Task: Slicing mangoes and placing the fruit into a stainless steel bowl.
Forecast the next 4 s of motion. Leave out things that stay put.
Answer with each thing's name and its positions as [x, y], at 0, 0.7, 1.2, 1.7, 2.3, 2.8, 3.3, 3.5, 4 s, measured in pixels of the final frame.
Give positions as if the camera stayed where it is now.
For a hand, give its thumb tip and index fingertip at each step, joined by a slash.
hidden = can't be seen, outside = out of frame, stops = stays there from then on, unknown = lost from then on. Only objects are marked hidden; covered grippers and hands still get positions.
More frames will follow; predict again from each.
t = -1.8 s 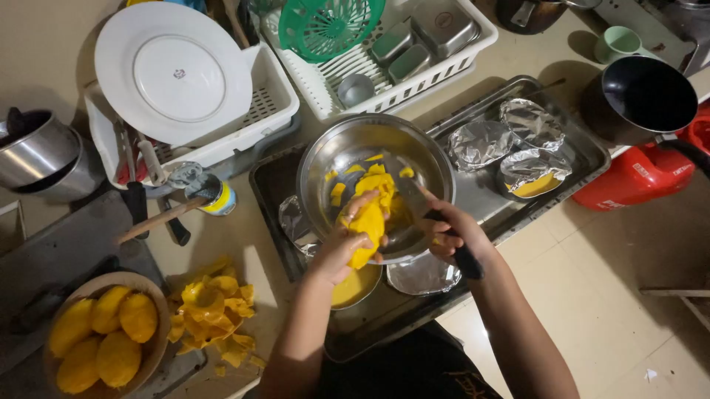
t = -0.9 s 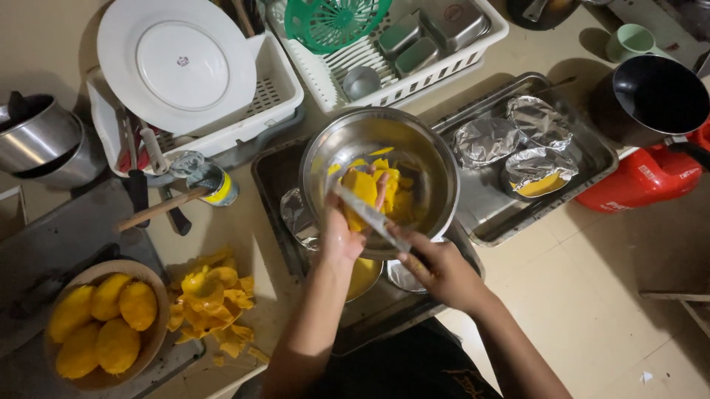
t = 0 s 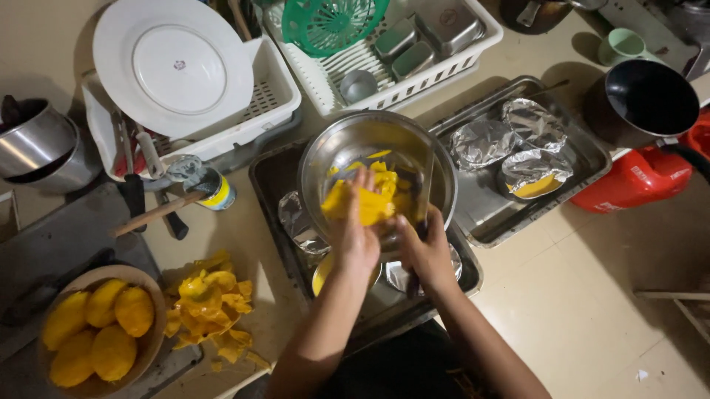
peeled yellow mango: [357, 205] [388, 217] [386, 239] [373, 224] [374, 224] [374, 226] stops
black-handled kitchen knife: [422, 222] [432, 188] [409, 202] [388, 235] [390, 234] [390, 230] [397, 214] [404, 210] [414, 217]
left hand: [351, 184]/[360, 169] [401, 218]/[402, 203] [384, 221]/[404, 217] [356, 203]/[376, 192] [359, 205]/[377, 192] [356, 205]/[381, 192] [361, 208]/[384, 206] [359, 206]/[383, 202] [382, 231]/[381, 207]
right hand: [402, 221]/[412, 206] [409, 212]/[419, 184] [401, 235]/[396, 198] [400, 251]/[392, 226] [400, 251]/[391, 224] [398, 246]/[390, 218] [410, 233]/[402, 206] [411, 228]/[404, 193] [417, 223]/[407, 197]

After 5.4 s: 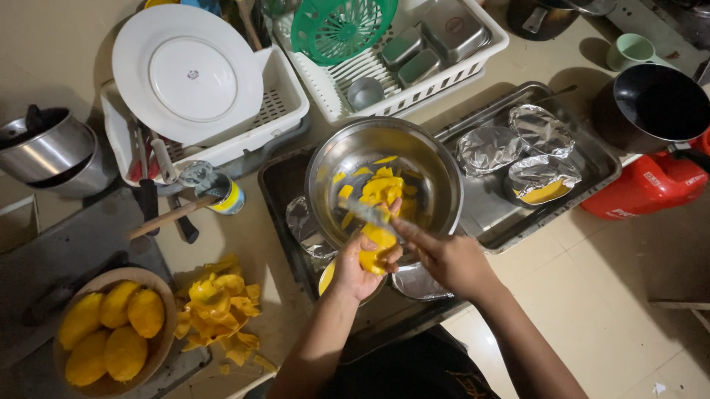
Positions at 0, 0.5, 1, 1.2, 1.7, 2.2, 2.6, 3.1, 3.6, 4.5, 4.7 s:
left hand: [372, 246]/[387, 205] [369, 234]/[375, 194] [363, 237]/[376, 197] [374, 247]/[384, 212] [403, 250]/[396, 219] [400, 249]/[396, 225] [409, 247]/[404, 222] [403, 245]/[397, 228] [406, 246]/[395, 228] [396, 246]/[394, 235] [397, 243]/[392, 233]
right hand: [416, 252]/[401, 220] [415, 261]/[398, 235] [413, 264]/[400, 240] [418, 261]/[406, 235] [414, 263]/[399, 236] [422, 244]/[411, 216] [420, 250]/[407, 222] [428, 261]/[410, 234] [419, 253]/[409, 226] [414, 259]/[402, 233] [415, 256]/[402, 231]

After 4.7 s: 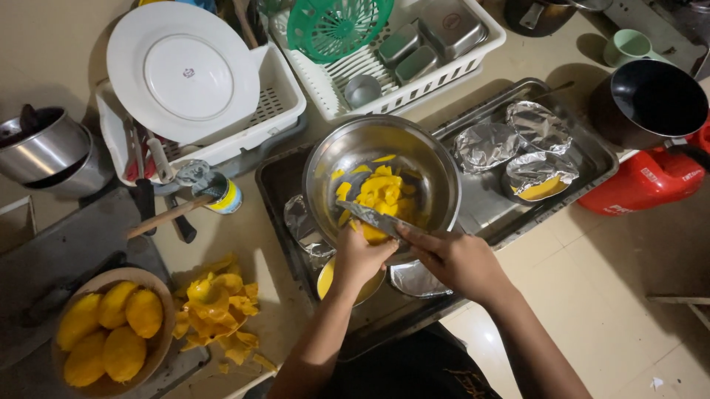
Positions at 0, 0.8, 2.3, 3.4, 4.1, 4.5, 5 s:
left hand: [396, 240]/[391, 231] [396, 240]/[383, 220] [396, 243]/[386, 228] [393, 241]/[375, 208] [395, 240]/[394, 227] [387, 242]/[383, 220] [391, 239]/[378, 210]
right hand: [414, 254]/[401, 228] [423, 260]/[407, 235] [418, 256]/[402, 229] [416, 258]/[400, 234] [401, 245]/[393, 222] [398, 247]/[391, 224] [408, 244]/[400, 215]

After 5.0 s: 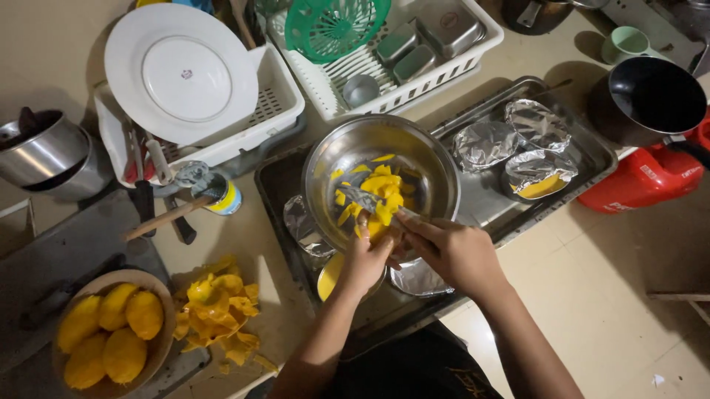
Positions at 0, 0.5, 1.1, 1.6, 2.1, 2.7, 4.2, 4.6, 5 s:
black-handled kitchen knife: [396, 218] [415, 217] [414, 229] [391, 244] [383, 235] [429, 227] [402, 242] [390, 253] [386, 245]
left hand: [391, 236]/[377, 207] [385, 225]/[376, 210] [349, 206]/[370, 194] [361, 207]/[375, 194] [364, 208]/[384, 196] [367, 220]/[384, 211] [365, 204]/[386, 195] [357, 205]/[380, 198] [362, 209]/[381, 206]
right hand: [408, 241]/[400, 212] [424, 223]/[412, 197] [417, 244]/[403, 215] [403, 265]/[389, 234] [393, 256]/[381, 225] [431, 238]/[427, 206] [407, 262]/[399, 229] [402, 275]/[390, 245] [398, 267]/[387, 237]

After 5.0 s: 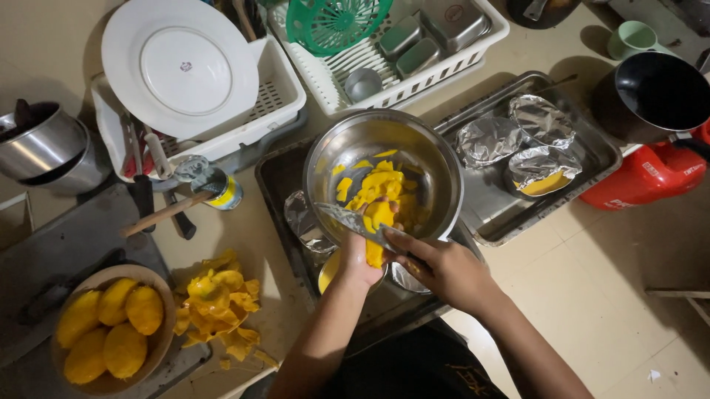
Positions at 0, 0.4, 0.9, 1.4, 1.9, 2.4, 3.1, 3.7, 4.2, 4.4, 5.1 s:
black-handled kitchen knife: [387, 242] [385, 232] [393, 226] [403, 218] [387, 243] [382, 250] [379, 243] [376, 241] [374, 232] [382, 238] [388, 230]
left hand: [362, 205]/[382, 202] [371, 205]/[395, 200] [371, 208]/[398, 202] [385, 231]/[387, 216] [344, 198]/[377, 185] [360, 199]/[382, 192] [364, 203]/[383, 209] [356, 202]/[375, 205] [343, 206]/[372, 202] [348, 204]/[374, 204] [381, 236]/[385, 194]
right hand: [399, 264]/[388, 234] [397, 254]/[388, 222] [393, 240]/[386, 210] [408, 234]/[405, 208] [402, 260]/[396, 244] [396, 272]/[385, 246] [397, 265]/[386, 239] [392, 263]/[381, 235] [387, 256]/[376, 226] [397, 258]/[386, 230] [396, 250]/[389, 222]

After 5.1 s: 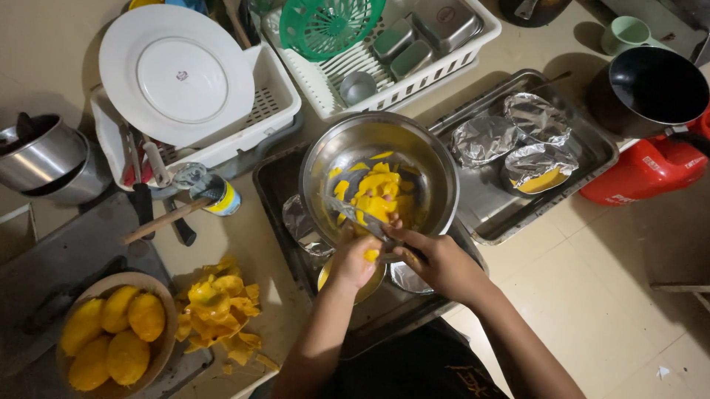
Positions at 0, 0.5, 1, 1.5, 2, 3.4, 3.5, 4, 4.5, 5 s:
peeled yellow mango: [372, 231] [376, 232] [379, 230] [379, 234] [378, 235] [381, 235] [381, 236] [382, 237] [383, 239] [388, 244]
black-handled kitchen knife: [387, 235] [388, 232] [382, 225] [385, 222] [394, 224] [426, 225] [419, 236] [401, 242] [397, 236] [397, 226]
left hand: [380, 241]/[384, 200] [389, 242]/[378, 201] [390, 246]/[388, 210] [390, 244]/[386, 220] [392, 246]/[389, 205] [369, 207]/[386, 204] [365, 210]/[381, 205] [366, 205]/[382, 201] [366, 210]/[382, 204] [373, 213]/[387, 210]
right hand: [395, 256]/[388, 228] [401, 252]/[391, 223] [392, 246]/[385, 219] [396, 242]/[391, 217] [409, 245]/[405, 219] [426, 229]/[415, 217] [416, 244]/[413, 216] [412, 263]/[402, 232] [406, 256]/[398, 225] [404, 247]/[400, 214]

